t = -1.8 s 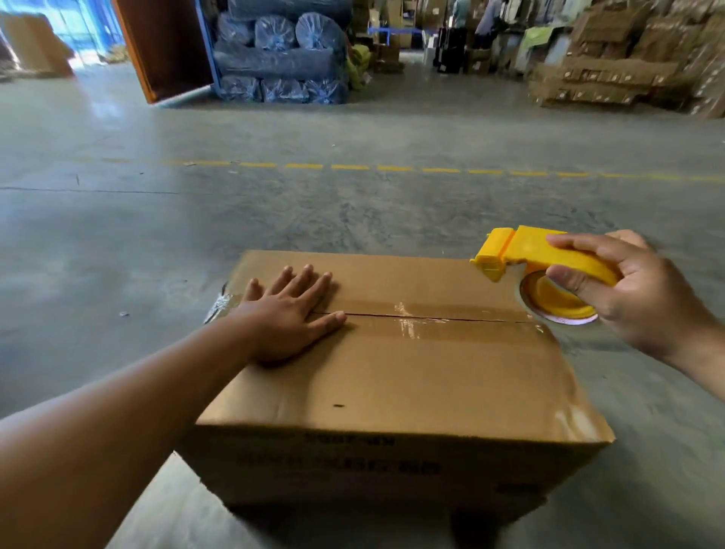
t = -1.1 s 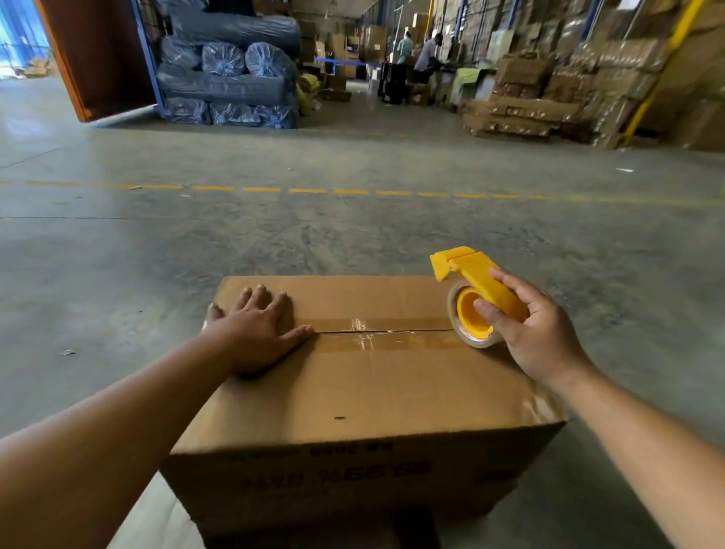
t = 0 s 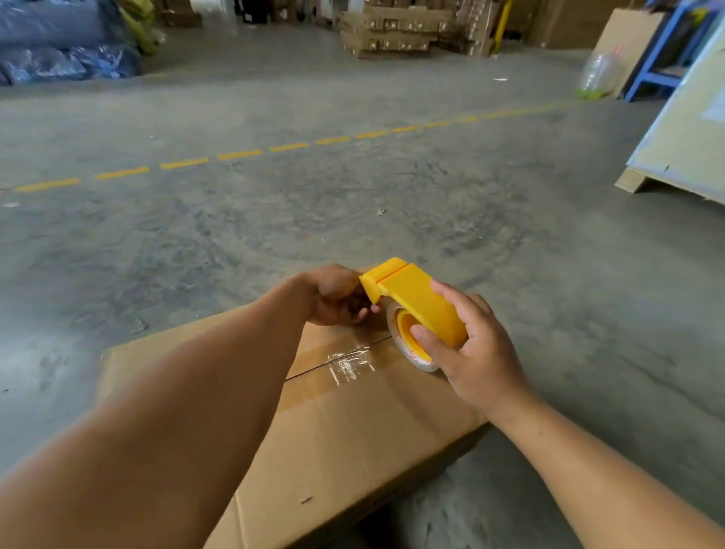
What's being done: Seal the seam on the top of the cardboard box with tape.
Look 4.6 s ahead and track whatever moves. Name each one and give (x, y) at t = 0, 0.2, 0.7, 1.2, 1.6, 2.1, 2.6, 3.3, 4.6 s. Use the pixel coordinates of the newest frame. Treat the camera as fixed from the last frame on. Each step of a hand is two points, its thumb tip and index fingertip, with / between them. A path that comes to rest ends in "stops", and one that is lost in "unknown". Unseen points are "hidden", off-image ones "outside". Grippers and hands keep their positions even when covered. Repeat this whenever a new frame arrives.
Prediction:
yellow tape dispenser: (417, 308) (417, 304) (439, 313) (440, 305) (438, 306) (434, 307) (427, 309) (451, 341) (486, 398)
left hand: (365, 291)/(379, 295) (370, 284)/(383, 287) (384, 252)/(375, 258) (385, 251)/(376, 260) (380, 249)/(372, 259) (379, 252)/(374, 259) (373, 260)/(368, 257) (382, 261)/(359, 281) (419, 320)/(399, 286)
right hand: (417, 328)/(435, 280) (412, 323)/(434, 277) (436, 323)/(448, 281) (435, 315)/(444, 274) (435, 319)/(442, 275) (427, 314)/(437, 277) (421, 313)/(431, 274) (444, 344)/(454, 302) (483, 415)/(503, 357)

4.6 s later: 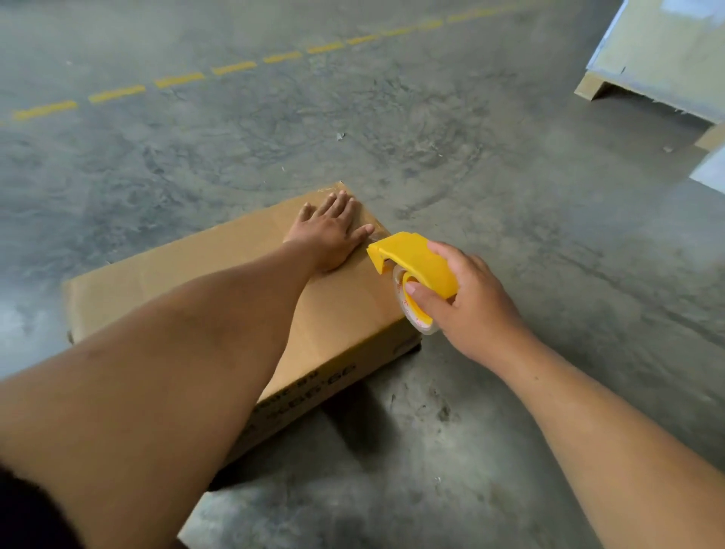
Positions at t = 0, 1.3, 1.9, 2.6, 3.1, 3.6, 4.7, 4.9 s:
yellow tape dispenser: (416, 272) (451, 311) (476, 348) (482, 382) (486, 392) (474, 391) (483, 394) (487, 390)
left hand: (369, 224)/(352, 198) (391, 243)/(366, 212) (405, 255)/(377, 218) (434, 296)/(403, 243) (436, 292)/(399, 237) (450, 324)/(403, 242) (444, 324)/(412, 255) (437, 333)/(413, 258)
right hand: (411, 282)/(431, 239) (447, 338)/(464, 280) (478, 379)/(490, 314) (480, 420)/(495, 352) (490, 434)/(502, 365) (476, 419)/(487, 361) (480, 402)/(494, 364) (483, 405)/(499, 357)

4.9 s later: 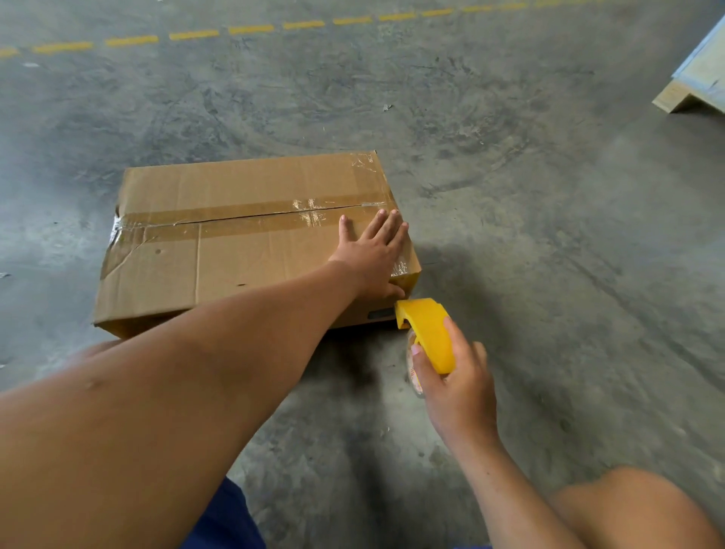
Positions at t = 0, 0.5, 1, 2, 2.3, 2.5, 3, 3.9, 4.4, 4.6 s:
yellow tape dispenser: (427, 337) (393, 266) (271, 232) (233, 258) (206, 253) (179, 246) (124, 246) (147, 254) (162, 252) (165, 251)
left hand: (407, 290)/(403, 219) (334, 264)/(324, 206) (204, 237)/(144, 207) (207, 231)/(216, 255) (207, 238)/(207, 245) (199, 227)/(203, 234) (184, 197)/(181, 202) (191, 180)/(194, 188) (201, 185)/(208, 192) (205, 187)/(210, 193)
right hand: (418, 347)/(448, 315) (383, 288)/(419, 246) (263, 255)/(295, 206) (242, 289)/(254, 228) (211, 284)/(232, 224) (177, 279)/(210, 219) (104, 276)/(157, 216) (118, 277)/(181, 226) (131, 274)/(195, 226) (135, 274)/(197, 226)

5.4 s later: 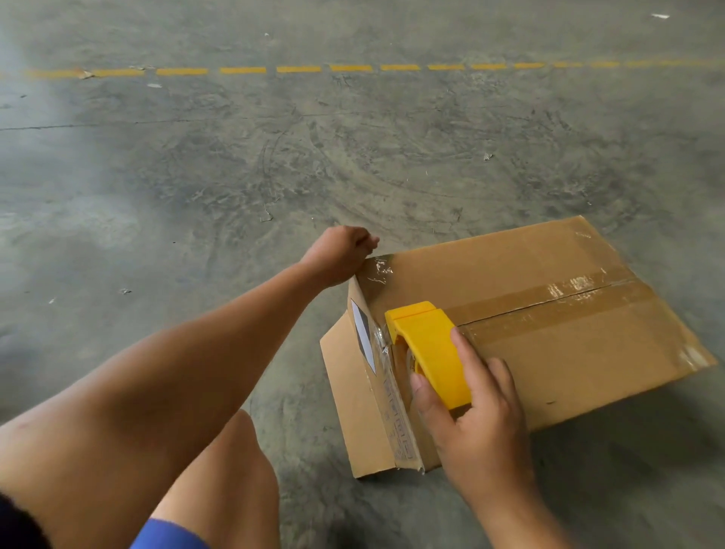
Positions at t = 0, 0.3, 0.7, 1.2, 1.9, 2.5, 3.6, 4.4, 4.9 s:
yellow tape dispenser: (428, 354) (429, 358) (423, 372) (427, 419) (463, 449) (463, 458) (489, 530) outside outside
left hand: (373, 240)/(365, 254) (394, 261)/(385, 255) (392, 280)/(379, 271) (392, 322)/(376, 323) (406, 325)/(392, 319) (418, 353)/(418, 321) (440, 398)/(445, 359) (461, 439)/(466, 392) (480, 463)/(489, 416)
right hand: (418, 377)/(454, 325) (417, 377)/(456, 327) (415, 392)/(451, 337) (416, 446)/(449, 391) (455, 471)/(478, 417) (458, 476)/(481, 422) outside/(504, 490) outside outside

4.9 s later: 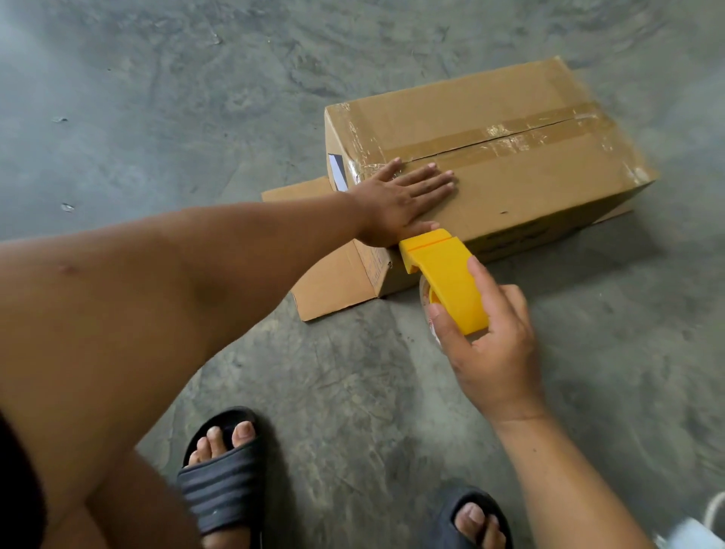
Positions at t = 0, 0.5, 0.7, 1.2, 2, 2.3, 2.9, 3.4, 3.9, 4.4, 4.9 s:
yellow tape dispenser: (447, 281) (438, 230) (440, 225) (443, 248) (442, 249) (433, 269) (464, 258) (540, 185) (716, 224) (651, 250) (626, 249)
left hand: (435, 220)/(449, 182) (435, 181)/(450, 147) (436, 177)/(451, 145) (436, 179)/(451, 143) (437, 206)/(450, 143) (440, 208)/(451, 144) (412, 229)/(444, 147) (468, 204)/(473, 150) (595, 197)/(609, 146) (611, 177)/(616, 135) (558, 158)/(561, 119)
right hand: (433, 306)/(472, 258) (427, 247)/(472, 204) (430, 242)/(475, 199) (435, 276)/(474, 230) (440, 256)/(467, 226) (436, 266)/(456, 243) (458, 279)/(495, 243) (559, 198)/(569, 166) (671, 260)/(696, 226) (611, 273)/(628, 243) (635, 133)/(652, 122)

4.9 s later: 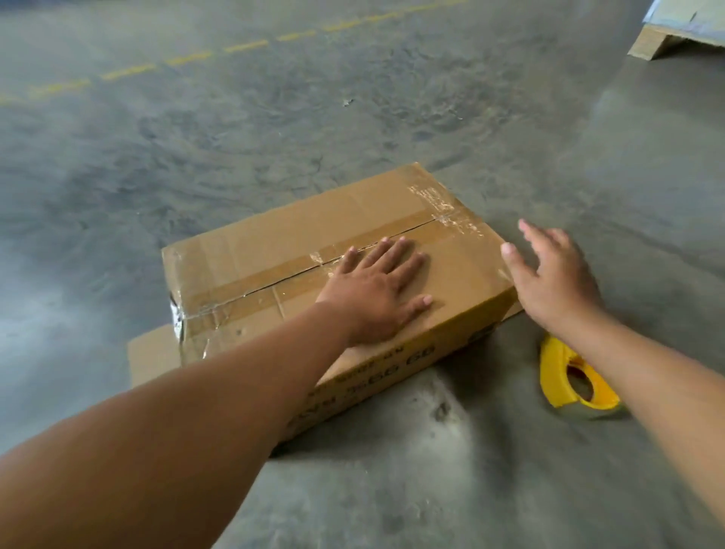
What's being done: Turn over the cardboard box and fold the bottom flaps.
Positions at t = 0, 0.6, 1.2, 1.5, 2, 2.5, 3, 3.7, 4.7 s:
brown cardboard box: (334, 294) (314, 299) (202, 308) (170, 334) (190, 336) (210, 321) (183, 311) (210, 367) (139, 393)
left hand: (432, 295)/(425, 245) (213, 284)/(144, 241) (11, 325)/outside outside (1, 290)/outside (52, 249)/(18, 215) (71, 376)/outside (112, 450)/outside outside
right hand: (506, 245)/(522, 224) (392, 223)/(434, 173) (381, 285)/(438, 247) (429, 244)/(452, 219) (354, 230)/(412, 185) (329, 199)/(400, 150) (358, 314)/(438, 212) (348, 399)/(438, 315) (150, 344)/(189, 274)

